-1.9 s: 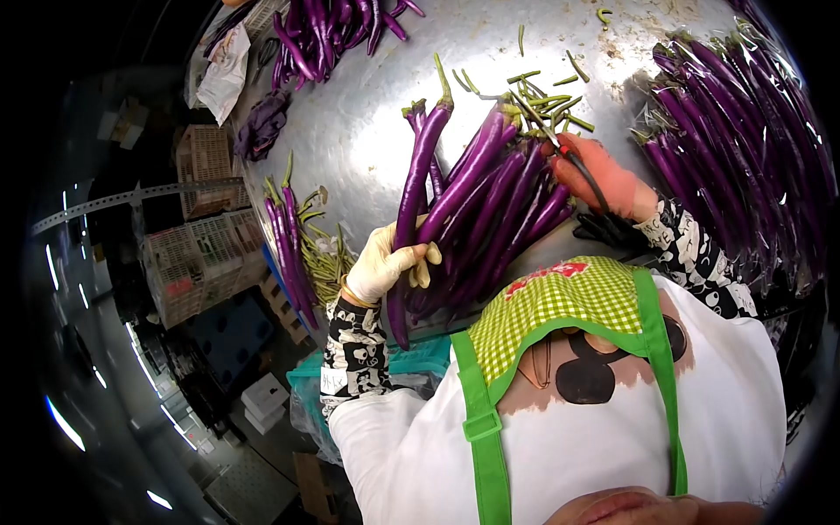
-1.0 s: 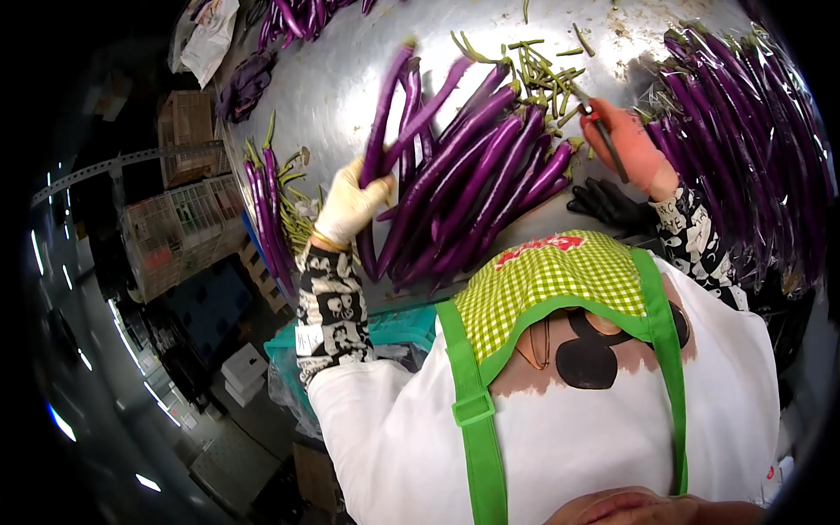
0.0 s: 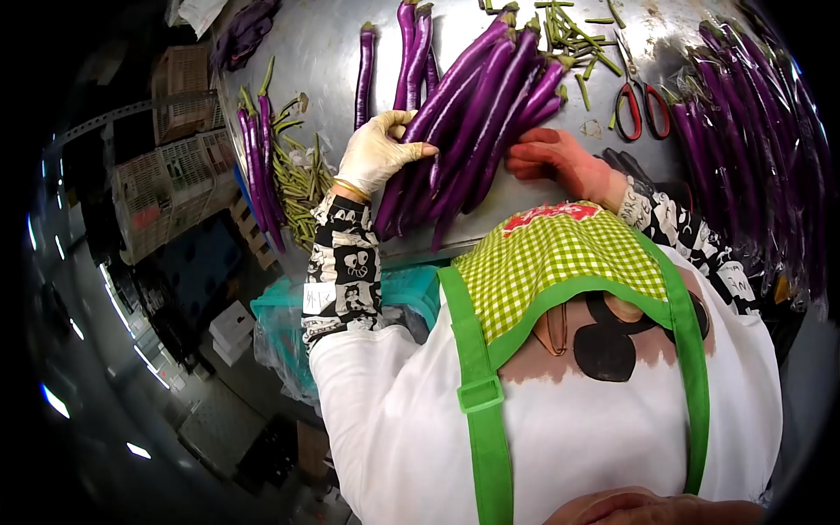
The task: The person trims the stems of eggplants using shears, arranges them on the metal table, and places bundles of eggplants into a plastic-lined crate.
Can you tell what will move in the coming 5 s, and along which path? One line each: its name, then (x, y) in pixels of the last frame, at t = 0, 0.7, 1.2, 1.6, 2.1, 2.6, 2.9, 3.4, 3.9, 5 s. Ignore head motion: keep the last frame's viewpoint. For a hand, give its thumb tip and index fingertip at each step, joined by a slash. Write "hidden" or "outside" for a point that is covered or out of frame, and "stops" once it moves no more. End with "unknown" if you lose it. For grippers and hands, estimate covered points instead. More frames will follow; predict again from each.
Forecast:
bunch of trimmed purple eggplants: (475, 125) (459, 125) (477, 109) (476, 100) (484, 100) (490, 87) (490, 87) (490, 87) (490, 87) (452, 120)
long purple eggplant: hidden (340, 116) (372, 98) (372, 98) (372, 98) (372, 98) (372, 98) (372, 98) (372, 98) (381, 83)
short blemished purple eggplant: hidden hidden hidden hidden hidden (464, 100) (453, 113) (455, 109) (290, 144) (274, 152)
left hand: (430, 149)/(415, 121) (339, 132)/(343, 109) (437, 184)/(414, 162) (440, 195)/(415, 155) (441, 158)/(432, 139) (506, 114)/(488, 75) (472, 108)/(455, 71) (442, 101)/(458, 86) (296, 136)/(277, 119) (382, 106)/(385, 100)
right hand: (516, 150)/(541, 155) (530, 122)/(517, 129) (535, 121)/(519, 127) (542, 131)/(519, 131) (492, 137)/(501, 154) (487, 200)/(506, 189) (483, 207)/(514, 196) (478, 209)/(510, 199) (514, 157)/(505, 163) (513, 132)/(506, 138)

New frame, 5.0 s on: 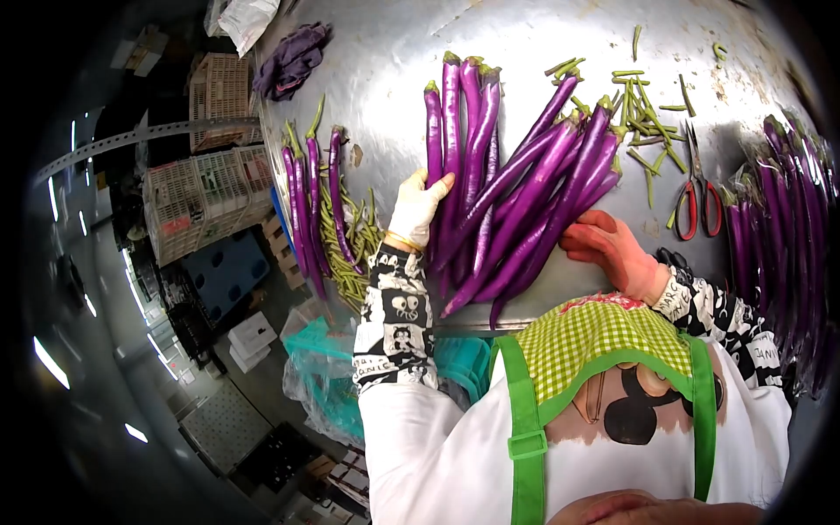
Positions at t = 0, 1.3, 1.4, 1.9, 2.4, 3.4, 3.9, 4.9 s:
bunch of trimmed purple eggplants: (518, 197) (513, 204) (507, 200) (519, 185) (510, 192) (492, 196) (490, 199) (435, 214)
left hand: (452, 176)/(453, 167) (457, 198)/(453, 171) (466, 199)/(459, 166) (494, 206)/(498, 177) (446, 162)/(440, 145) (450, 185)/(483, 173) (423, 191)/(463, 173) (374, 204)/(394, 189)
right hand: (581, 227)/(570, 226) (582, 238)/(572, 241) (576, 239)/(560, 228) (555, 229)/(532, 204) (570, 228)/(577, 184) (471, 176)/(496, 137) (480, 188)/(495, 157) (581, 186)/(586, 177)

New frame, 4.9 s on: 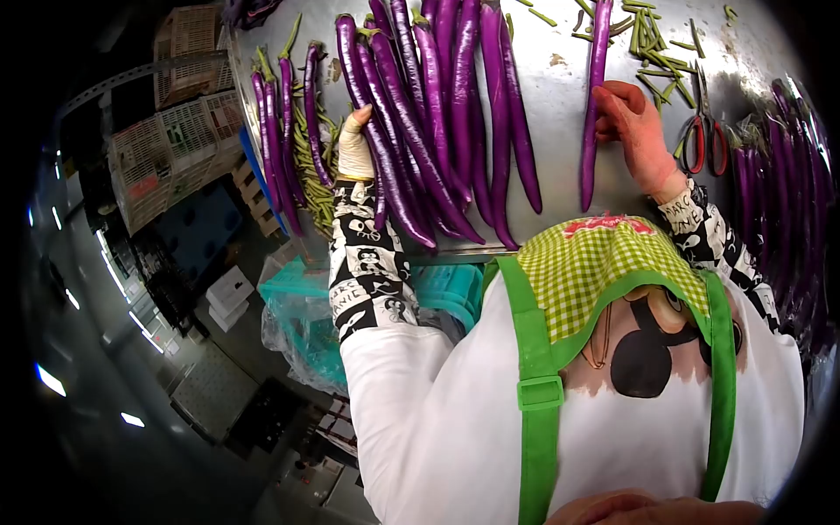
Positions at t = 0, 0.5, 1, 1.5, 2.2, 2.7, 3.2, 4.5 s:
bunch of trimmed purple eggplants: (433, 118) (432, 124) (429, 122) (447, 111) (465, 84) stops
slender purple eggplant: (595, 98) (529, 104) (534, 121) (534, 121) hidden hidden hidden hidden
thick long purple eggplant: (462, 85) (462, 85) (462, 85) (480, 77) (553, 80) (549, 86) (545, 88) (493, 67)
long curved purple eggplant: (417, 144) (417, 144) (417, 144) (417, 144) (417, 144) (417, 144) (417, 144) (433, 117)
left hand: (364, 108)/(386, 95) (357, 109)/(383, 93) (361, 106)/(387, 93) (393, 110)/(417, 98) (459, 90)/(426, 58) (544, 70)/(574, 105) (548, 100)/(575, 107) (418, 100)/(411, 64)
right hand: (598, 93)/(599, 90) (520, 118)/(538, 86) (470, 68)/(499, 45) (481, 55)/(497, 50) (554, 20)/(553, 50) (538, 41)/(556, 64) (540, 37)/(557, 70) (534, 121)/(543, 98)

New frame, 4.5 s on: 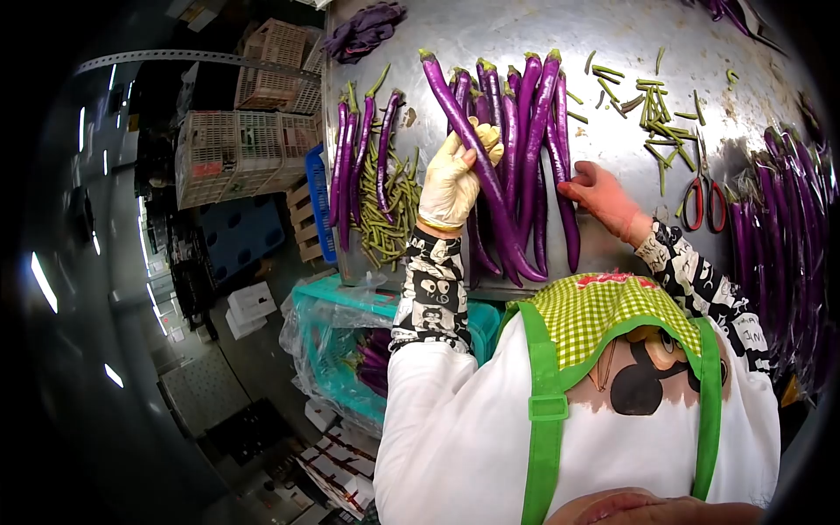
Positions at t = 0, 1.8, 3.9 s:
long curved purple eggplant: (483, 168) (486, 195) hidden
pile of cut green stems: (656, 115) (656, 115) (673, 102)
left hand: (474, 150)/(473, 124) (472, 154)/(482, 154) (688, 53)/(686, 21)
right hand: (562, 185)/(574, 169) (550, 180)/(530, 163) outside

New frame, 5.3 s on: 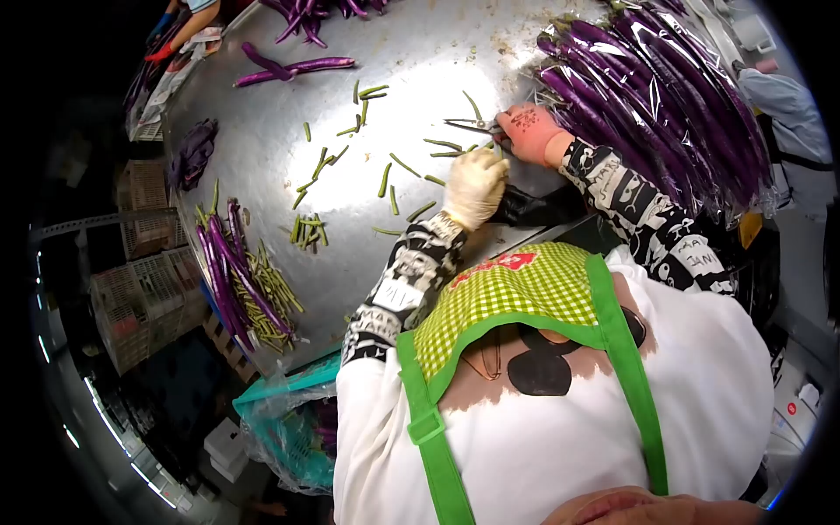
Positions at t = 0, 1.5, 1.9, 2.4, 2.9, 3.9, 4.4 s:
red and black shears: (488, 129) hidden (513, 196) hidden hidden hidden hidden
pile of cut green stems: (400, 184) (310, 209) (298, 228) (287, 274) stops
left hand: (503, 178)/(506, 168) (372, 187)/(373, 184) (437, 223)/(430, 199) (290, 303)/(256, 299) (350, 453)/(354, 473) (347, 432)/(349, 456) (343, 427)/(357, 437)
right hand: (508, 137)/(503, 121) (507, 189)/(511, 175) (374, 82)/(382, 48) (287, 266)/(271, 246) (330, 425)/(316, 410) (347, 395)/(328, 380) (342, 394)/(326, 384)

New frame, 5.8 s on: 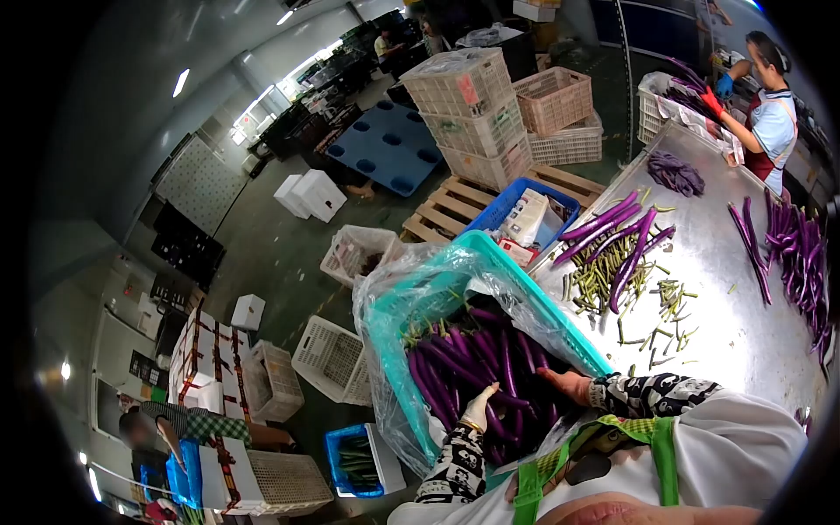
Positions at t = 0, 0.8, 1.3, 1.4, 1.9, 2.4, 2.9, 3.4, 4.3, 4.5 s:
bunch of long-stemmed purple eggplants: (496, 378) (490, 374) (491, 370) (492, 368) (498, 368) (494, 373) (489, 366) (528, 334) (701, 339) (691, 338)
left hand: (493, 384)/(499, 389) (484, 378)/(497, 378) (489, 370)/(503, 374) (488, 368)/(505, 370) (483, 360)/(497, 360) (478, 366)/(492, 366) (468, 404)/(474, 396) (501, 420)/(492, 399) (683, 347)/(685, 338) (663, 309)/(658, 292)
right hand: (539, 372)/(558, 386) (537, 361)/(534, 365) (533, 356)/(552, 364) (536, 349)/(552, 351) (522, 356)/(525, 367) (508, 361)/(526, 352) (520, 394)/(529, 365) (576, 401)/(579, 337) (698, 367)/(700, 360) (700, 385)/(696, 382)

